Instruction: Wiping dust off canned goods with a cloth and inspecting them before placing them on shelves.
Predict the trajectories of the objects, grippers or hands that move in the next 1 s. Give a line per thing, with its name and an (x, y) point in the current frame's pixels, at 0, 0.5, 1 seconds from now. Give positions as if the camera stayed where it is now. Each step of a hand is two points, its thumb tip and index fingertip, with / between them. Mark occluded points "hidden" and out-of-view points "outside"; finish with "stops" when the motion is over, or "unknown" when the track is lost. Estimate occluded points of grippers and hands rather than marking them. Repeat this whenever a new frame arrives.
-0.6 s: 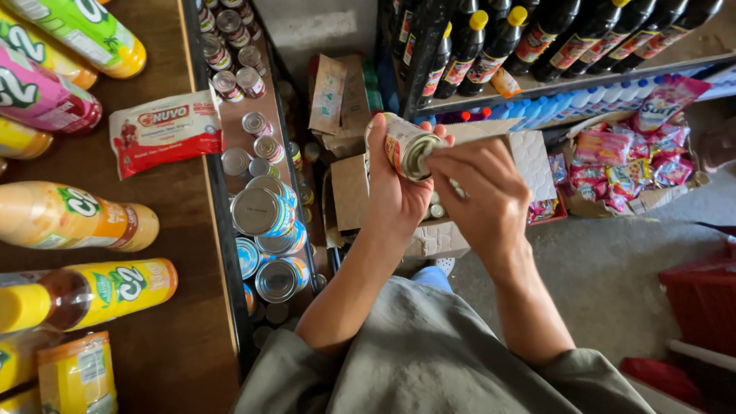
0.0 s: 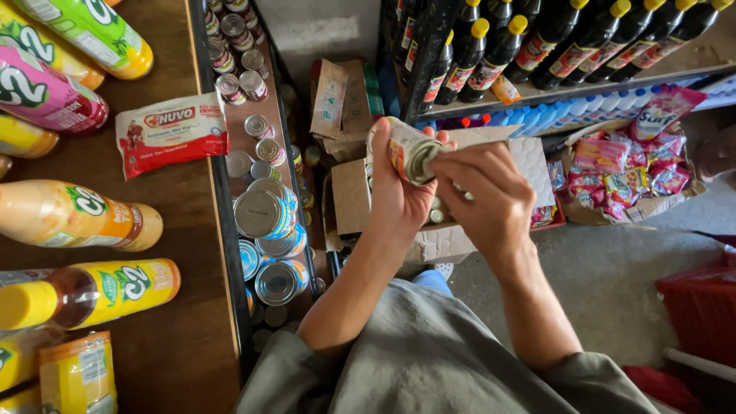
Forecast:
right hand: (438, 159)/(434, 166) (417, 165)/(416, 170) (430, 167)/(422, 171)

